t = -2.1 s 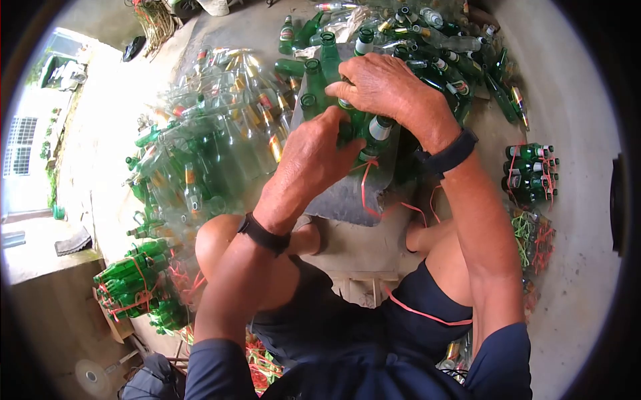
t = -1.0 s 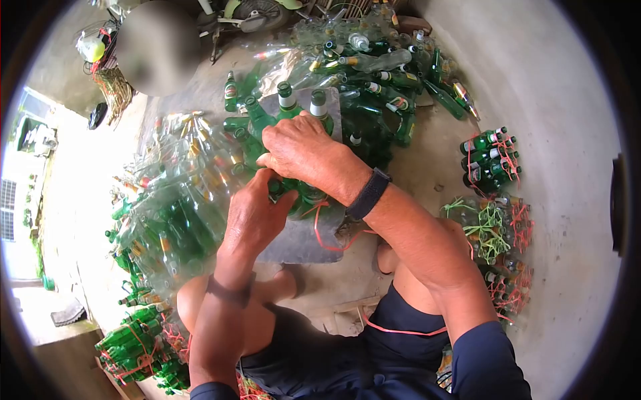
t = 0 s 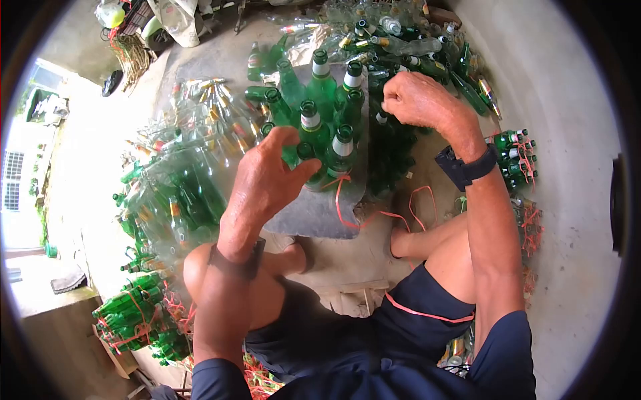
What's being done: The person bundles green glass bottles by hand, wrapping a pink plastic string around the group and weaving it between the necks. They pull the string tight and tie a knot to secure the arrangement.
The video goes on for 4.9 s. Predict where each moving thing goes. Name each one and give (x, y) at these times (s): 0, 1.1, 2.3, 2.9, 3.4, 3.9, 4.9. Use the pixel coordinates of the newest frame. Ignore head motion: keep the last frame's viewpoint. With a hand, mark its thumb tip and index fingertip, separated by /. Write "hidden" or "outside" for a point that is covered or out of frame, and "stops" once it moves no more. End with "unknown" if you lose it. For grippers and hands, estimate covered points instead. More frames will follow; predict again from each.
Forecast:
plain green glass bottle: hidden (399, 168) (356, 38) (316, 73) (315, 72) (318, 77) (322, 104)
left hand: (312, 167)/(293, 136) (319, 164)/(303, 133) (321, 166)/(307, 141) (321, 164)/(306, 138) (321, 157)/(299, 119) (321, 155)/(302, 111) (321, 155)/(305, 112)
right hand: (389, 101)/(396, 102) (389, 192)/(393, 184) outside/(426, 10) (326, 35)/(357, 34) (320, 35)/(345, 31) (317, 44)/(342, 41) (308, 87)/(332, 77)

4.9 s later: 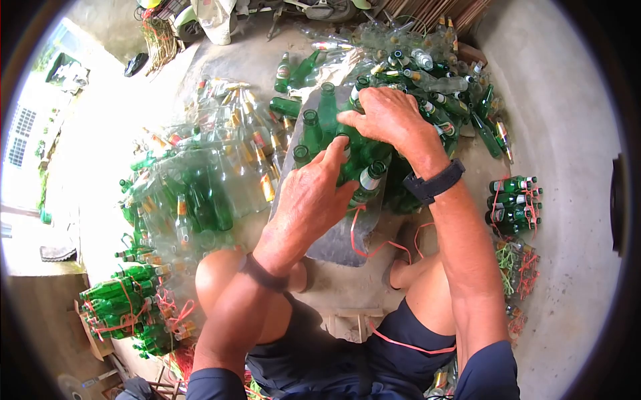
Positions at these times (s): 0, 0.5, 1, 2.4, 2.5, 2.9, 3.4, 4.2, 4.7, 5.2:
pink plastic string: (357, 250) (357, 250) (357, 250) (357, 250) (357, 250) (357, 250) (357, 250) (367, 224) (369, 204) (369, 181)
left hand: (351, 186)/(343, 141) (351, 185)/(343, 140) (351, 186)/(343, 140) (350, 189)/(343, 139) (349, 190)/(343, 139) (349, 189)/(343, 140) (339, 194)/(332, 147) (340, 184)/(337, 172) (357, 201)/(350, 197) (375, 198)/(366, 174)
right hand: (346, 115)/(369, 108) (349, 111)/(365, 107) (348, 120)/(365, 115) (402, 87)/(394, 81) (397, 92)/(389, 81) (380, 91)/(373, 81) (403, 188)/(413, 187) (379, 226)/(388, 231) (388, 185)/(398, 188) (379, 166)/(389, 167)

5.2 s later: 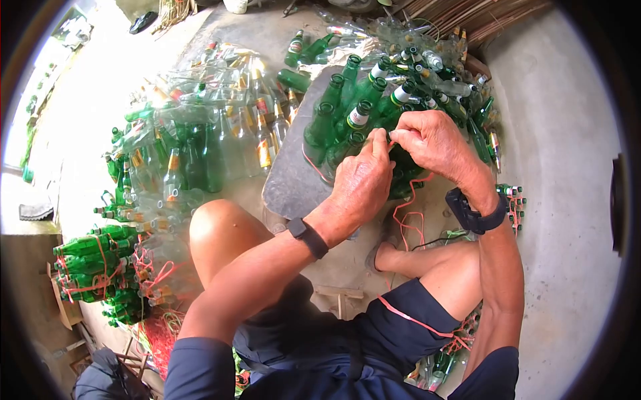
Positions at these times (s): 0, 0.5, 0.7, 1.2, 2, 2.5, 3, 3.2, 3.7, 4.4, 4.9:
pink plastic string: (391, 143) (389, 132) (390, 127) (402, 136) (401, 161) (400, 161) (436, 161) (447, 150) (419, 92) (310, 90) (324, 85)
left hand: (387, 165)/(383, 140) (387, 153)/(383, 134) (387, 154)/(382, 134) (387, 153)/(381, 134) (383, 173)/(383, 141) (393, 188)/(403, 174) (393, 173)/(391, 166) (392, 165)/(389, 164) (376, 159)/(383, 164) (332, 147)/(345, 152) (331, 148)/(343, 151)
right hand: (399, 133)/(405, 137) (396, 120)/(403, 125) (399, 115)/(408, 121) (409, 133)/(420, 141) (409, 178)/(414, 180) (411, 191)/(418, 191) (477, 161)/(485, 165) (509, 151)/(516, 162) (478, 87)/(476, 97) (346, 59)/(352, 57) (365, 55)/(382, 57)

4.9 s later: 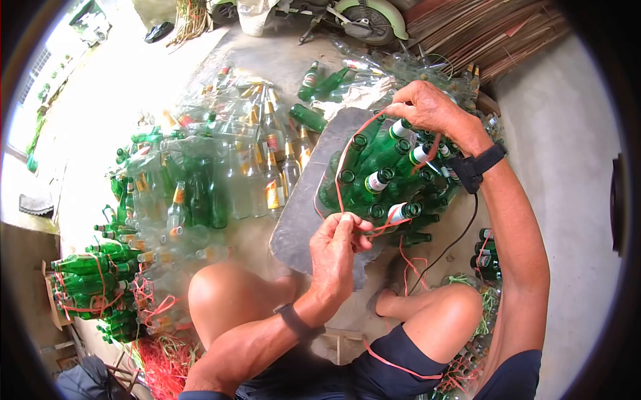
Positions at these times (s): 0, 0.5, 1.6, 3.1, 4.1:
pink plastic string: (347, 150) (347, 146) (342, 161) (364, 215) (367, 216)
left hand: (347, 215)/(359, 220) (347, 216)/(357, 219) (349, 206)/(359, 212) (405, 217)/(399, 201) (402, 219)/(395, 198)
right hand: (390, 111)/(406, 113) (390, 100)/(409, 107) (408, 120)/(416, 128) (430, 183)/(430, 186) (423, 229)/(424, 229)

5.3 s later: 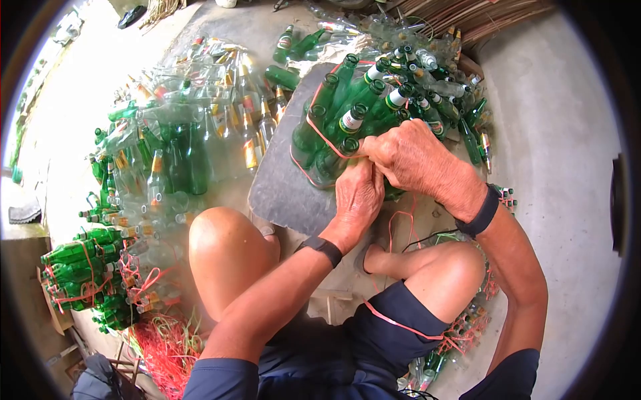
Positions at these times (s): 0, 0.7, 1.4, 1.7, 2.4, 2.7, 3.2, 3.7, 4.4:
left hand: (378, 165)/(373, 160) (380, 159)/(375, 143) (381, 158)/(377, 140) (382, 158)/(378, 142) (381, 156)/(376, 140) (375, 166)/(369, 147) (384, 170)/(384, 180) (368, 162)/(360, 171) (357, 163)/(349, 177)
right hand: (383, 161)/(386, 158) (375, 133)/(379, 132) (389, 131)/(401, 136) (399, 150)/(404, 150) (389, 179)/(391, 178) (385, 189)/(387, 185) (370, 206)/(370, 194) (395, 181)/(394, 176) (373, 147)/(366, 149)

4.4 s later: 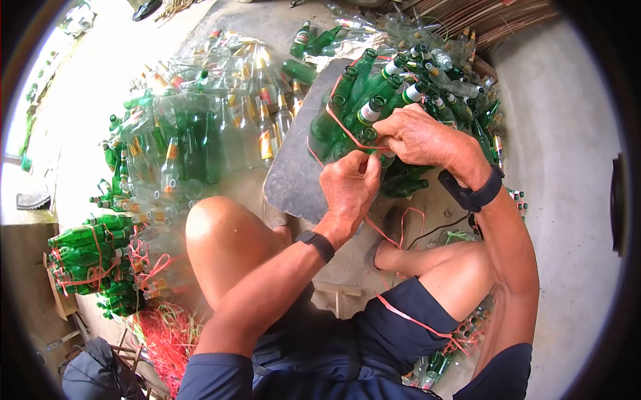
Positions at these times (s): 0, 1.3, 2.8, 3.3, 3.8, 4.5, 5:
pink plastic string: (364, 146) (365, 149) (377, 147) (377, 147) (374, 147) stops
left hand: (374, 154)/(366, 168) (370, 153)/(367, 178) (382, 145)/(393, 168) (384, 145)/(395, 165) (384, 146)/(397, 163) (386, 158)/(396, 168) (375, 154)/(385, 162)
right hand: (390, 139)/(383, 142) (386, 142)/(389, 141) (402, 105)/(399, 98) (396, 107)/(385, 90) (380, 113)/(370, 93) (373, 111)/(369, 99) (386, 120)/(374, 88)

